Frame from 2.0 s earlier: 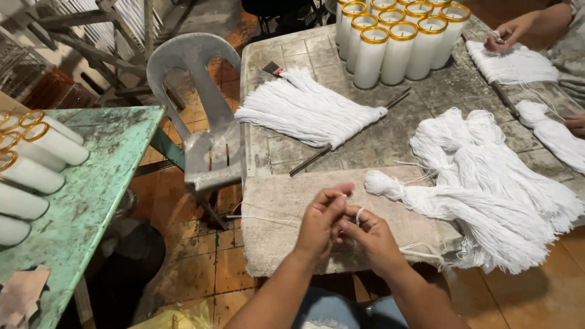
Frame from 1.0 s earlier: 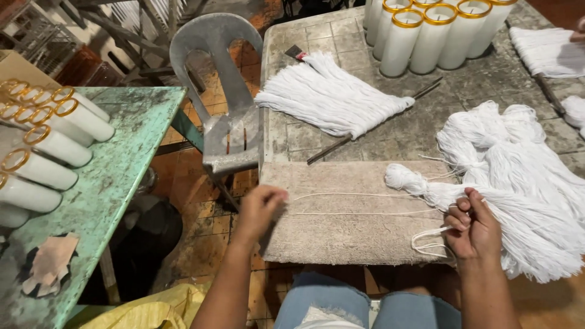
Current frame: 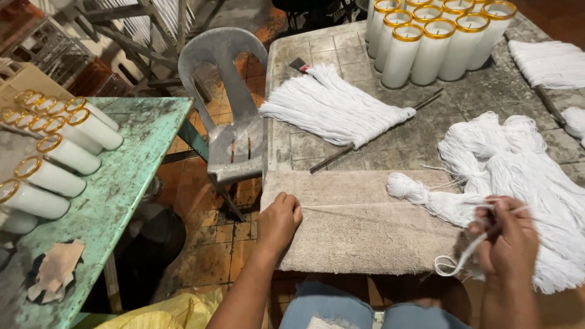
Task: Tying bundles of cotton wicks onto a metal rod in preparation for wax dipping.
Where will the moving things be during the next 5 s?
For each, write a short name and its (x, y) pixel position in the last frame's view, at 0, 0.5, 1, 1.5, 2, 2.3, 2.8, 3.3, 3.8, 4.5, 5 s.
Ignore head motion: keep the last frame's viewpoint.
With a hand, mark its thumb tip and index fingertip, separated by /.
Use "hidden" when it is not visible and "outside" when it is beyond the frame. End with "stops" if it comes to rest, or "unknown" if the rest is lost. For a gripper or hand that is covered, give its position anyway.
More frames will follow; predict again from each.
knotted bundle of white cotton wicks: (466, 208) (466, 208) (466, 208) (466, 208) (466, 208) (466, 208) (466, 208) (515, 218) (512, 217) (512, 223) (512, 228)
looped white wick strands: (402, 206) (385, 233) (378, 228) (376, 217) (378, 217) (388, 219) (427, 235) (431, 202) (431, 195) (443, 208) (413, 236)
left hand: (299, 207)/(297, 208) (370, 218)/(380, 206) (378, 226)/(375, 226) (371, 216)/(371, 211) (375, 219)/(373, 219) (378, 221)/(375, 219) (394, 232)/(392, 233) (398, 199)/(399, 199) (395, 190)/(393, 189) (241, 151)/(256, 146) (304, 180)/(307, 174)
right hand: (496, 203)/(495, 206) (373, 229)/(369, 221) (384, 226)/(381, 224) (379, 224)/(377, 224) (386, 220)/(384, 218) (400, 214)/(397, 220) (482, 217)/(472, 187) (425, 195)/(426, 192) (417, 202)/(413, 200) (413, 201)/(411, 192) (424, 209)/(423, 210)

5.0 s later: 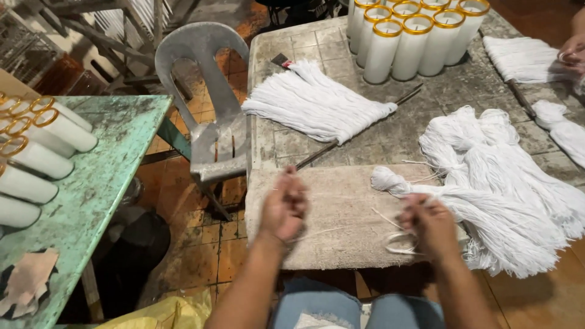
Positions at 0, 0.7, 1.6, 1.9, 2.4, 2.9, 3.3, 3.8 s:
looped white wick strands: (398, 228) (391, 219) (410, 214) (431, 222) (373, 225) (366, 221) (367, 224) (361, 221)
left hand: (290, 177)/(292, 171) (298, 235)/(296, 231) (278, 191)/(278, 191) (284, 189)/(285, 186) (364, 226)/(365, 223) (362, 220)/(360, 217) (363, 226)/(361, 225) (359, 225)/(354, 225)
right hand: (408, 202)/(407, 203) (449, 193)/(451, 193) (450, 196)/(454, 202) (440, 198)/(446, 200) (370, 224)/(369, 224) (361, 222)/(361, 222) (368, 221)/(366, 224) (367, 224)/(365, 225)

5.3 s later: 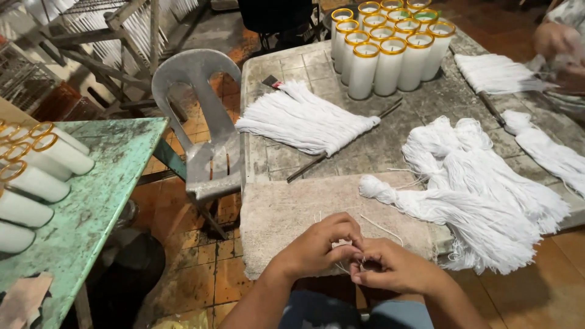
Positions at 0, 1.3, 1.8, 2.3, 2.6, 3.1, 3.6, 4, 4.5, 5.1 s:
metal rod strung with white wicks: (309, 121) (307, 117) (259, 34) (293, 175) (319, 218) (325, 224) (327, 229) (320, 230) (304, 158) (280, 102)
knotted bundle of white cotton wicks: (457, 210) (457, 210) (457, 210) (457, 210) (457, 210) (457, 210) (457, 210) (457, 210) (457, 210) (471, 215)
looped white wick strands: (358, 258) (435, 212) (437, 212) (439, 213) (440, 213) (440, 188) (434, 188) (395, 204) hidden hidden
left hand: (358, 250)/(360, 249) (310, 151)/(312, 152) (205, 28)/(211, 29) (227, 142)/(235, 146) (262, 207)/(264, 204) (267, 214)/(269, 214) (270, 218)/(272, 216) (270, 220)/(274, 219) (227, 115)/(233, 121) (270, 135)/(278, 131)
right hand: (351, 277)/(356, 280) (439, 216)/(436, 221) unknown

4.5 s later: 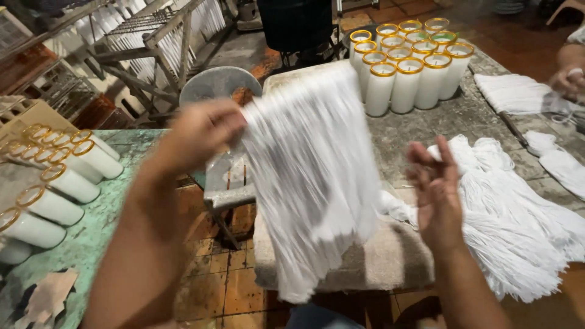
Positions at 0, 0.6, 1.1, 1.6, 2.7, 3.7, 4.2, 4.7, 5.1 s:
metal rod strung with white wicks: (311, 169) (292, 118) (313, 152) stops
knotted bundle of white cotton wicks: (489, 242) (479, 235) (472, 239) (388, 167) (354, 98) (382, 161) stops
beige cloth mat: (370, 256) (370, 256) (370, 256) (370, 256) (364, 230) (351, 224) (339, 228) (343, 229) (333, 233)
left hand: (244, 128)/(250, 133) (284, 148)/(292, 144) (363, 216)/(365, 187) (346, 131)/(348, 113) (332, 49)/(330, 29) (287, 217)/(292, 203) (291, 200)/(289, 186) (338, 263)/(336, 238) (272, 216)/(274, 222)
right hand: (431, 178)/(437, 140) (399, 229)/(406, 205) (398, 222)/(400, 206) (438, 239)/(441, 213) (376, 217)/(393, 192) (375, 210)/(401, 190) (378, 195)/(401, 179) (365, 248)/(371, 213) (367, 232)/(363, 214)

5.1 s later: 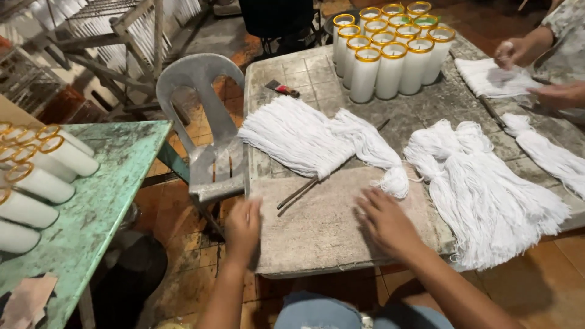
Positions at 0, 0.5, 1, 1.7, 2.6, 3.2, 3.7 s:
knotted bundle of white cotton wicks: (373, 149) (373, 149) (375, 149) (391, 117) (402, 159) (401, 153) (400, 155)
single white wick strand: hidden hidden hidden hidden hidden (378, 188) (221, 234)
left hand: (265, 208)/(267, 214) (281, 181)/(284, 176) (406, 193)/(387, 181) (402, 41)/(400, 44) (376, 200)/(375, 196) (373, 189)/(373, 188) (123, 215)/(133, 212)
right hand: (360, 220)/(355, 202) (377, 192)/(375, 180) (413, 180)/(418, 158) (453, 175)/(443, 162) (443, 176)/(427, 164) (388, 206)/(386, 168) (391, 195)/(389, 171)

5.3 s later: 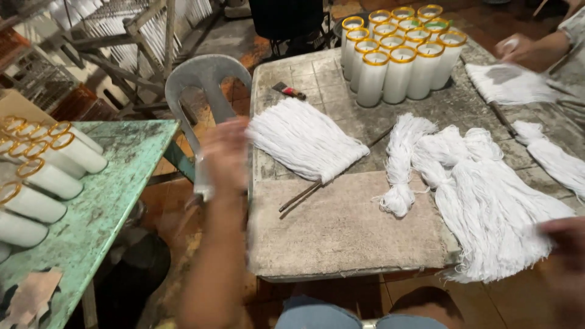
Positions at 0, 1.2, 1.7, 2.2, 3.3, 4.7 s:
single white wick strand: (375, 196) (353, 231) (363, 230) (356, 235) (369, 233) (367, 229)
left hand: (246, 131)/(242, 125) (267, 223)/(268, 225) (294, 226)/(293, 227) (275, 238)/(275, 240) (375, 241)/(381, 220) (366, 230)/(364, 230)
right hand: (524, 229)/(510, 239) (440, 215)/(438, 220) (440, 217)/(438, 214) (439, 217)/(436, 210) (378, 236)/(392, 206) (373, 228)/(373, 229)

